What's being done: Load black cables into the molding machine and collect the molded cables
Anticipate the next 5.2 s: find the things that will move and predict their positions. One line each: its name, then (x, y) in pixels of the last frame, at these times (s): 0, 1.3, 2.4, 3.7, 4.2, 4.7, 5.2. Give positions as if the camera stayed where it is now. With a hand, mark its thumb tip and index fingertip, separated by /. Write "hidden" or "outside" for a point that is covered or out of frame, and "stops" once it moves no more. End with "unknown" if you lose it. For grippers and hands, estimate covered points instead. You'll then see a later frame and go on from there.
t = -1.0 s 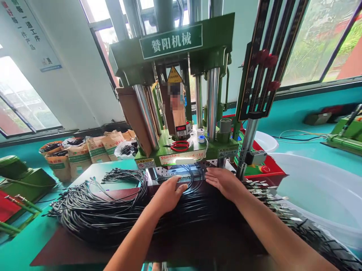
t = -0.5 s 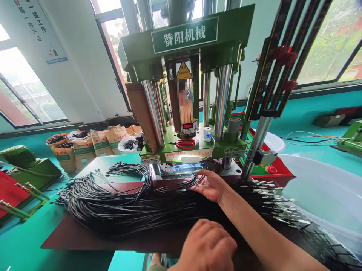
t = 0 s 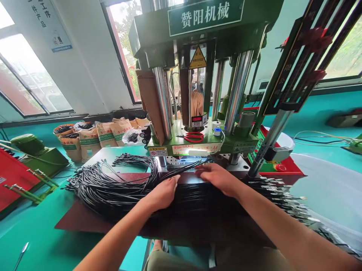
bunch of black cables with metal plugs: hidden (179, 187) (179, 183) (189, 171) (201, 206) (228, 218) (229, 223)
left hand: (176, 185)/(183, 177) (172, 192)/(175, 189) (173, 193)/(172, 191) (161, 178)/(163, 176) (184, 220)/(191, 207) (239, 213)/(238, 209) (236, 207)/(231, 207)
right hand: (201, 175)/(198, 174) (187, 186)/(186, 187) (188, 184)/(187, 184) (226, 178)/(223, 180) (257, 181)/(243, 184) (238, 168)/(228, 159) (221, 188)/(213, 184)

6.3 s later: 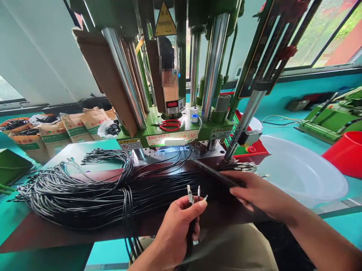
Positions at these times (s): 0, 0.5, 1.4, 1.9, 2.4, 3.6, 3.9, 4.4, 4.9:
bunch of black cables with metal plugs: (191, 230) (201, 234) (201, 237) (199, 241) (199, 242) (198, 238) (201, 238) (201, 239) (199, 236)
slotted metal jig bar: (218, 175) (209, 177) (204, 178) (212, 182) (209, 181) (213, 185) (212, 185) (210, 185) (215, 188)
left hand: (206, 201)/(204, 203) (217, 200)/(213, 208) (218, 200)/(213, 209) (213, 194)/(211, 202) (217, 197)/(214, 205) (213, 196)/(207, 196) (215, 192)/(211, 205) (218, 192)/(213, 201) (206, 187)/(202, 188)
right hand: (229, 189)/(216, 177) (222, 184)/(211, 176) (217, 188)/(208, 180) (224, 188)/(213, 181) (222, 189)/(211, 182) (227, 191)/(214, 184) (227, 192)/(214, 185) (224, 193)/(212, 186) (227, 193)/(216, 185)

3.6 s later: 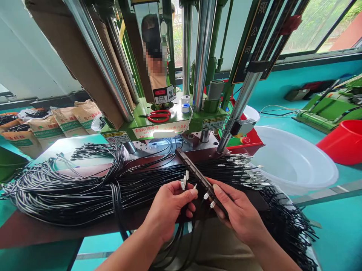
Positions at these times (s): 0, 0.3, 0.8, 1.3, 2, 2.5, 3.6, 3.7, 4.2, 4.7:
bunch of black cables with metal plugs: (182, 233) (184, 234) (184, 234) (184, 231) (184, 231) (183, 233) (184, 228) (184, 228) (183, 228) (184, 224)
left hand: (199, 190)/(194, 190) (202, 187)/(197, 199) (204, 187)/(199, 196) (192, 182)/(189, 182) (195, 184)/(194, 189) (192, 180)/(190, 181) (190, 177)/(185, 181) (190, 177)/(185, 181) (189, 178)/(186, 181) (186, 174)/(186, 184)

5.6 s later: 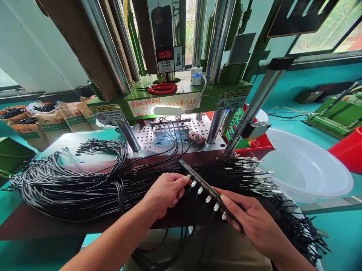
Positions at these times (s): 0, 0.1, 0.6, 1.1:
bunch of black cables with metal plugs: (189, 230) (188, 231) (187, 228) (195, 196)
slotted metal jig bar: (208, 190) (207, 190) (206, 188) (210, 161)
left hand: (190, 176)/(189, 188) (190, 177)/(190, 186) (189, 177)/(188, 189) (174, 165)/(174, 155)
right hand: (221, 196)/(208, 187) (220, 197)/(207, 188) (219, 196)/(207, 188) (218, 166)/(216, 169)

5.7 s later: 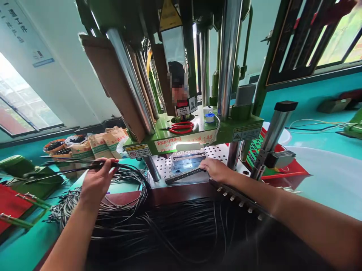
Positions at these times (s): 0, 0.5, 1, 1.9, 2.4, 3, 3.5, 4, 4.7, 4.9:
bunch of black cables with metal plugs: (226, 230) (226, 230) (226, 230) (198, 190) (195, 190) (192, 190) (190, 190) (189, 195) (193, 190) (194, 190)
bunch of black cables with molded ends: (103, 166) (130, 172) hidden hidden hidden hidden hidden hidden hidden hidden
slotted metal jig bar: (241, 198) (241, 198) (241, 198) (187, 154) hidden hidden hidden hidden hidden hidden
left hand: (111, 160)/(112, 163) (144, 171)/(144, 172) (186, 181)/(193, 177) unknown

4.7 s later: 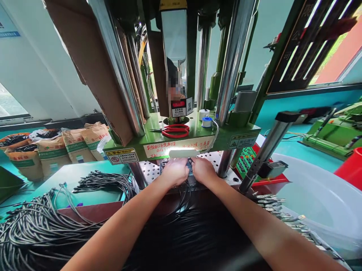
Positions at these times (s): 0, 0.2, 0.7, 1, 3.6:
bunch of black cables with metal plugs: (184, 200) (185, 200) (185, 200) (185, 195) (190, 196)
left hand: (187, 167)/(190, 161) (190, 167)/(193, 160) (188, 168)/(188, 160) (178, 168)/(179, 160) unknown
right hand: (193, 163)/(191, 162) (195, 163)/(191, 161) (191, 164)/(188, 160) (190, 161)/(190, 157) (240, 228)/(220, 211)

